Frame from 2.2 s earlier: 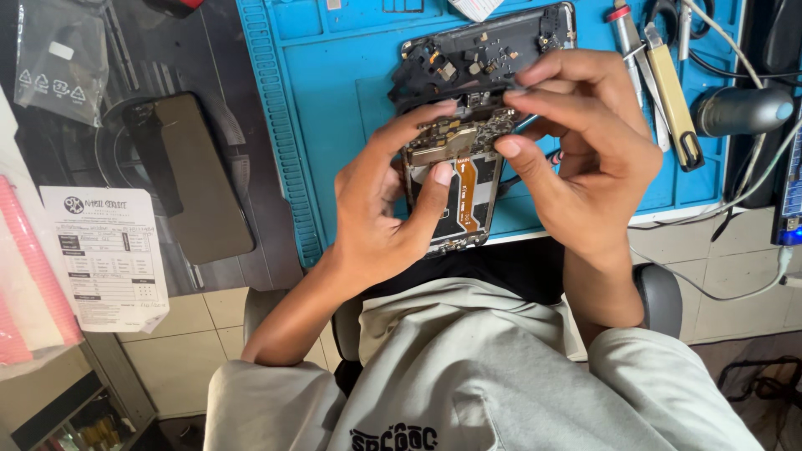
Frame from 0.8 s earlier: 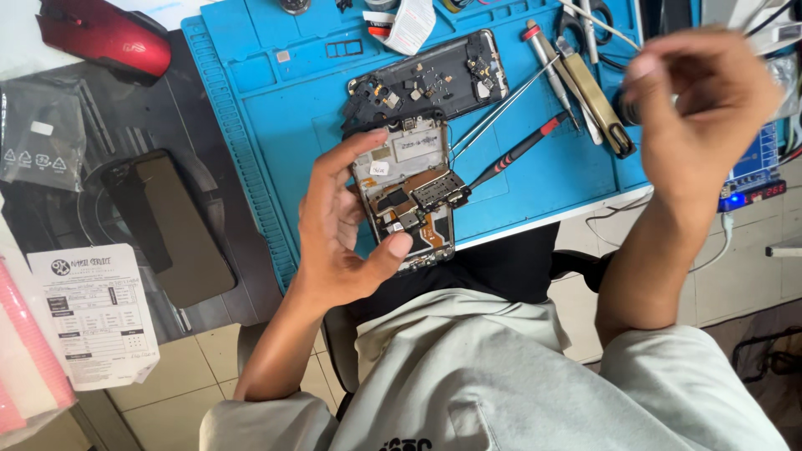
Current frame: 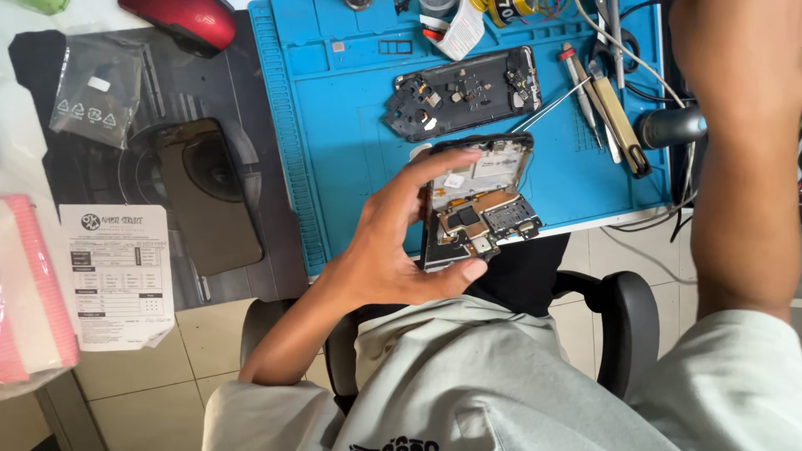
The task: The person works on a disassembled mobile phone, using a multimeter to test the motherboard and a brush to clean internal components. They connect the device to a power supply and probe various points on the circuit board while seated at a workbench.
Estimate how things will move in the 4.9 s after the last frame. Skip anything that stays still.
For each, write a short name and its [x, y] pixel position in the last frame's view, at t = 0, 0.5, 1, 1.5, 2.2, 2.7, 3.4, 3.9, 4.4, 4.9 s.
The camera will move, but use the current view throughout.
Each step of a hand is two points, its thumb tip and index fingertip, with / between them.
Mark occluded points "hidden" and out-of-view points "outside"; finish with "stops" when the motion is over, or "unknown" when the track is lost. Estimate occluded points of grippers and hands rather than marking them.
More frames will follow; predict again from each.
opened smartphone with exposed motherboard: [476, 204] [476, 196] [471, 190] [528, 273] [504, 256] [462, 204] [477, 207] [478, 215] [473, 217] [480, 224]
black and red toothbrush: hidden hidden hidden hidden [357, 55] [444, 107] [554, 172] [548, 177] [552, 187] [543, 186]
left hand: [478, 263]/[462, 162] [487, 262]/[467, 158] [487, 258]/[466, 156] [522, 342]/[538, 241] [509, 330]/[506, 222] [477, 281]/[453, 178] [490, 280]/[469, 178] [480, 280]/[479, 179] [475, 282]/[470, 172] [466, 292]/[467, 159]

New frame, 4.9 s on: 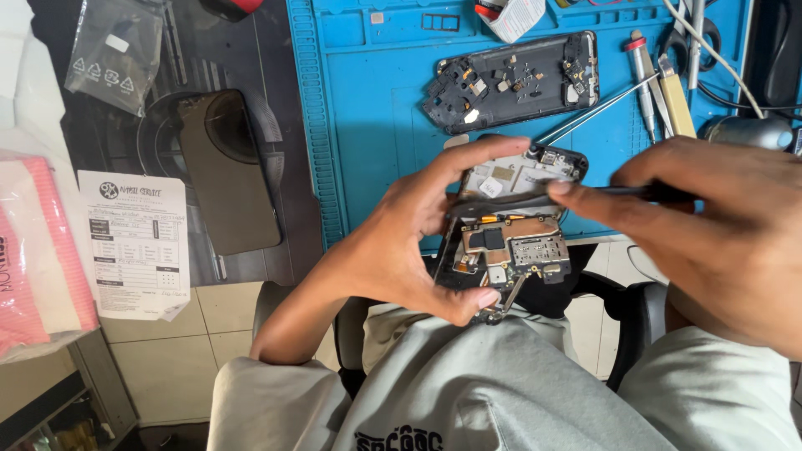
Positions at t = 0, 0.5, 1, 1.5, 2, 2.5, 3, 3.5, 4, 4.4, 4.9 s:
opened smartphone with exposed motherboard: [511, 228] [503, 229] [496, 222] [496, 209] [504, 220] [497, 221] [500, 221] [500, 221] [503, 222] [501, 224] [505, 229]
black and red toothbrush: [589, 193] [590, 206] [582, 200] [580, 214] [586, 201] [580, 196] [587, 216] [589, 218] [589, 221] [587, 218] [595, 218]
left hand: [486, 298]/[508, 155] [488, 303]/[513, 154] [482, 300]/[495, 158] [492, 290]/[487, 145] [486, 302]/[491, 152] [483, 302]/[489, 153] [487, 295]/[498, 157] [478, 298]/[493, 154] [483, 299]/[493, 162] [485, 301]/[498, 165] [490, 305]/[510, 170]
right hand: [631, 214]/[566, 188] [624, 229]/[575, 200] [614, 224]/[565, 195] [615, 234]/[565, 199] [633, 237]/[580, 203] [633, 224]/[577, 197] [639, 249]/[577, 207] [640, 249]/[583, 213] [624, 244]/[563, 225] [614, 249]/[562, 224] [617, 242]/[563, 223]

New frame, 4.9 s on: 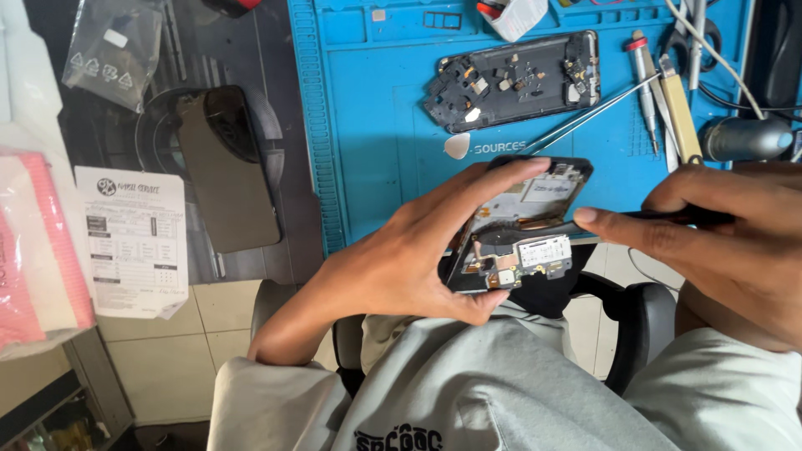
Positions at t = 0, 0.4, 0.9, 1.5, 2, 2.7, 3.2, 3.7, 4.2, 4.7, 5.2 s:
black and red toothbrush: [608, 219] [604, 215] [602, 218] [605, 225] [605, 193] [615, 215] [616, 219] [608, 225] [609, 225] [608, 229] [631, 266]
right hand: [630, 244]/[575, 223] [646, 247]/[595, 223] [644, 248]/[582, 228] [638, 251]/[574, 228] [649, 225]/[586, 207] [641, 241]/[598, 214] [641, 246]/[592, 214] [633, 252]/[576, 227] [626, 252]/[582, 231] [623, 256]/[576, 231] [646, 294]/[620, 224]

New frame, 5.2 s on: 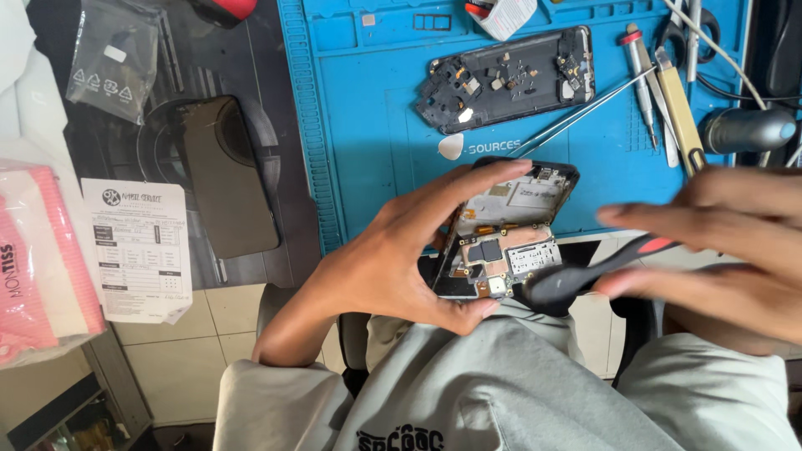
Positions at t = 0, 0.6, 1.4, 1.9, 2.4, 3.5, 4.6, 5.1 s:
opened smartphone with exposed motherboard: [505, 231] [492, 230] [498, 227] [498, 226] [489, 220] [499, 199] [482, 195] [481, 196]
black and red toothbrush: [619, 258] [615, 206] [615, 175] [627, 163] [598, 189] [581, 234] [654, 179] [649, 175]
left hand: [486, 307]/[502, 170] [491, 240]/[503, 153] [485, 196]/[494, 128] [483, 195]/[490, 134] [488, 207]/[490, 148] [482, 221]/[511, 221] [461, 188]/[455, 143] [462, 183]/[459, 124]
right hand: [636, 286]/[607, 217] [553, 195]/[586, 176] [558, 186]/[589, 185] [568, 186]/[595, 154] [564, 180]/[579, 153] [538, 196]/[558, 191] [522, 180]/[532, 166] [523, 177]/[529, 166]

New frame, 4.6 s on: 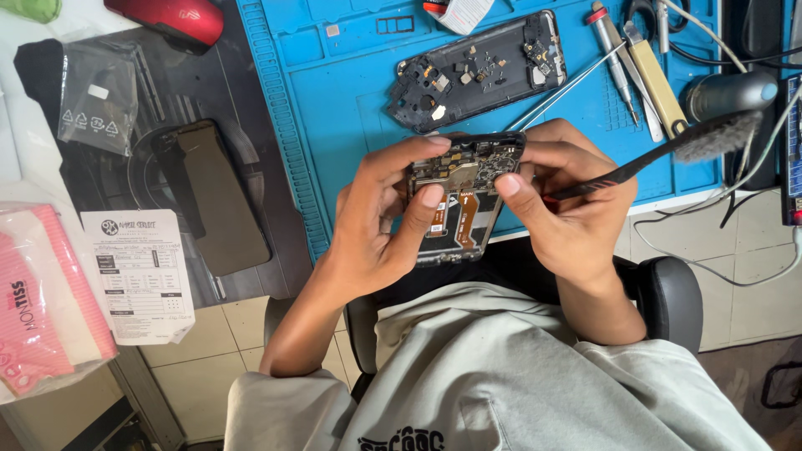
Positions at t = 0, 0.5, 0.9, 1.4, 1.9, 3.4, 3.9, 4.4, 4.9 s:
opened smartphone with exposed motherboard: [460, 197] [460, 197] [459, 198] [461, 203] [460, 211] [459, 201] [446, 187] [447, 185] [455, 189]
black and red toothbrush: [633, 168] [628, 164] [632, 179] [632, 174] [636, 158] [618, 160] [575, 153] [571, 144] [563, 119]
left hand: [437, 191]/[426, 148] [437, 186]/[429, 128] [432, 179]/[430, 130] [434, 184]/[439, 139] [433, 180]/[441, 154] [454, 180]/[440, 121] [438, 163]/[419, 114] [440, 167]/[432, 137] [448, 168]/[449, 147]
right hand: [501, 178]/[511, 162] [502, 175]/[508, 162] [496, 188]/[509, 162] [497, 192]/[510, 174] [504, 188]/[510, 179] [495, 169]/[500, 166] [468, 193]/[482, 153] [463, 179]/[473, 163] [472, 170]/[485, 156]

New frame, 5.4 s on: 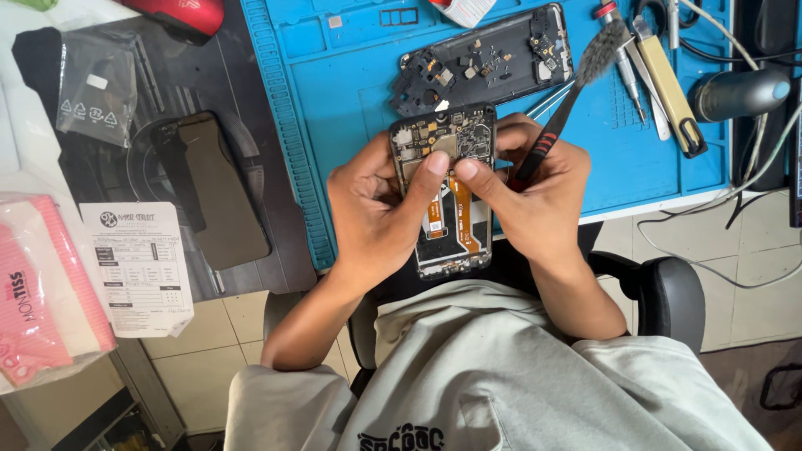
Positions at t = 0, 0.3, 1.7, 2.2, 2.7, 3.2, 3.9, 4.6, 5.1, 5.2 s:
opened smartphone with exposed motherboard: [447, 190] [455, 185] [672, 254] [730, 316] [700, 350] [685, 328] [579, 225] [649, 273] [673, 270] [674, 270]
black and red toothbrush: [559, 115] [589, 98] [633, 136] stops
left hand: [437, 159]/[439, 141] [433, 137]/[439, 114] [706, 210]/[707, 178] [766, 283]/[776, 257] [715, 331]/[726, 296] [697, 300]/[724, 260] [608, 180]/[597, 135] [680, 229]/[671, 203] [706, 227]/[695, 200] [708, 227]/[696, 200]
right hand: [464, 164]/[476, 156] [527, 125]/[504, 112] [712, 322]/[727, 322] outside [757, 347]/[757, 320] [741, 326]/[739, 287] outside/[784, 293] [610, 167]/[610, 166] [625, 134]/[615, 134] [626, 134]/[617, 133]

